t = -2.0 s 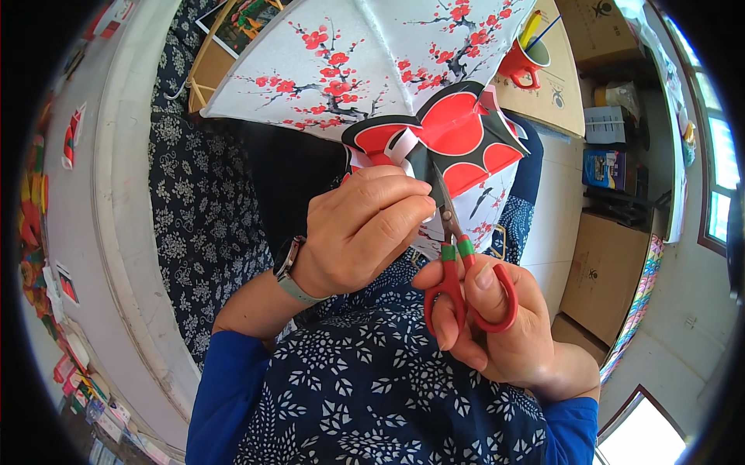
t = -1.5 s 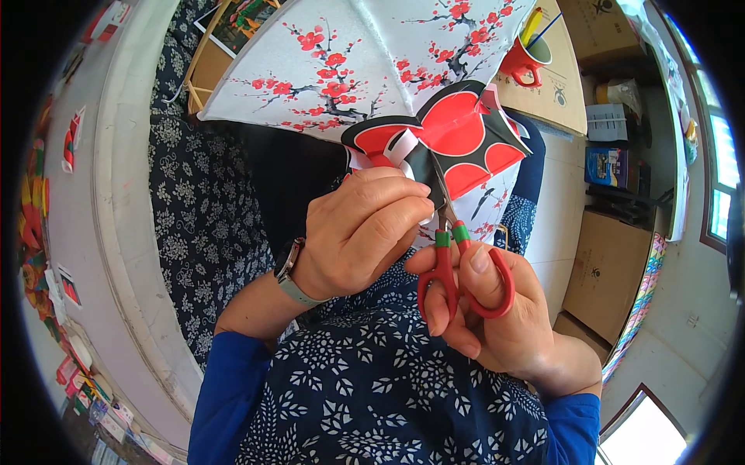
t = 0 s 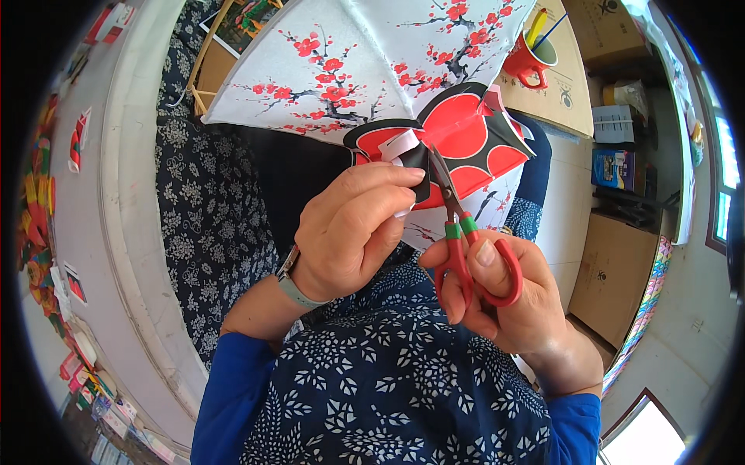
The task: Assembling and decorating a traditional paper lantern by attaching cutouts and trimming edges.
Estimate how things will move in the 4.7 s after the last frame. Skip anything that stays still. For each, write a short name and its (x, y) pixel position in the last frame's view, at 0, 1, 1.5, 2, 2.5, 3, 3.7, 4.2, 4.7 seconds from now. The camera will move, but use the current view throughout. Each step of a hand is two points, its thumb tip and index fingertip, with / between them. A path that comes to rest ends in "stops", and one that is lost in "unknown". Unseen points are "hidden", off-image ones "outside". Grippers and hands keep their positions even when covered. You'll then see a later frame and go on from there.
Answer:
red-handled scissors: (461, 228) (461, 222) (564, 177) (546, 176) (577, 176) (523, 306) (582, 159) (539, 212) (540, 204)
paper lantern with plum blossom print: (416, 119) (414, 117) (417, 120) (404, 135) (414, 125) (414, 125) (414, 125) (422, 135) (425, 138)
white paper trimming strip: (397, 149) (389, 150) (389, 191) (388, 222) (387, 246) hidden hidden hidden hidden
left hand: (403, 204)/(409, 188) (390, 204)/(391, 188) (387, 181)/(437, 132) (397, 229)/(432, 177) (395, 298)/(421, 282) (548, 304)/(554, 280) (556, 126)/(543, 118) (473, 131)/(489, 128) (490, 152)/(491, 138)
right hand: (483, 223)/(420, 261) (464, 237)/(429, 263) (539, 180)/(538, 161) (526, 176)/(519, 164) (558, 181)/(551, 158) (507, 346)/(488, 314) (564, 193)/(581, 160) (544, 257)/(540, 202) (546, 250)/(543, 197)

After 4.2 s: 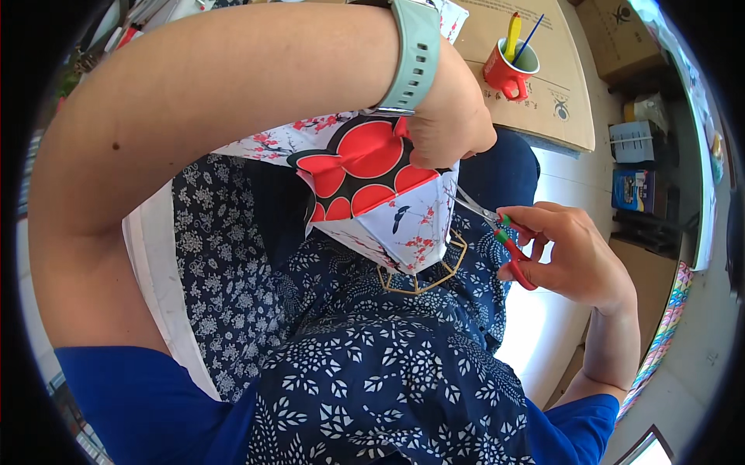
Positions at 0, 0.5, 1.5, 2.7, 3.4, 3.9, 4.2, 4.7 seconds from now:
red-handled scissors: (501, 228) (500, 219) (482, 200) (457, 184) (453, 178) (514, 159) (443, 155) (463, 165)
paper lantern with plum blossom print: (370, 153) (364, 157) (363, 159) (361, 160) (367, 158) (359, 149) (353, 155) (363, 163)
white paper trimming strip: hidden (450, 162) (432, 138) (434, 142) (474, 157) hidden hidden hidden
left hand: (418, 147)/(446, 143) (429, 166)/(435, 152) (436, 160)/(440, 151) (444, 152)/(442, 147) (458, 149)/(464, 146) (260, 224)/(293, 199) (292, 239)/(304, 180) (312, 242)/(321, 178)
right hand: (505, 277)/(503, 218) (504, 269)/(505, 212) (502, 234)/(516, 225) (469, 219)/(495, 207) (467, 207)/(486, 200) (465, 192)/(475, 157) (407, 182)/(415, 139) (428, 192)/(442, 163)

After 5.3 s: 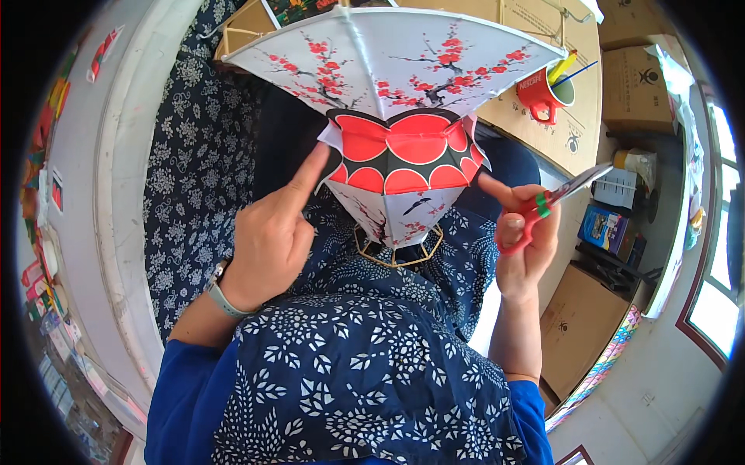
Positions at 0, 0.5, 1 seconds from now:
red-handled scissors: (540, 206) (527, 214) (474, 214)
paper lantern with plum blossom print: (393, 134) (400, 128) (410, 124)
left hand: (294, 217)/(323, 151) (307, 232)/(311, 232) (319, 181)/(317, 135)
right hand: (504, 205)/(510, 198) (500, 209)/(514, 195) (444, 209)/(471, 196)

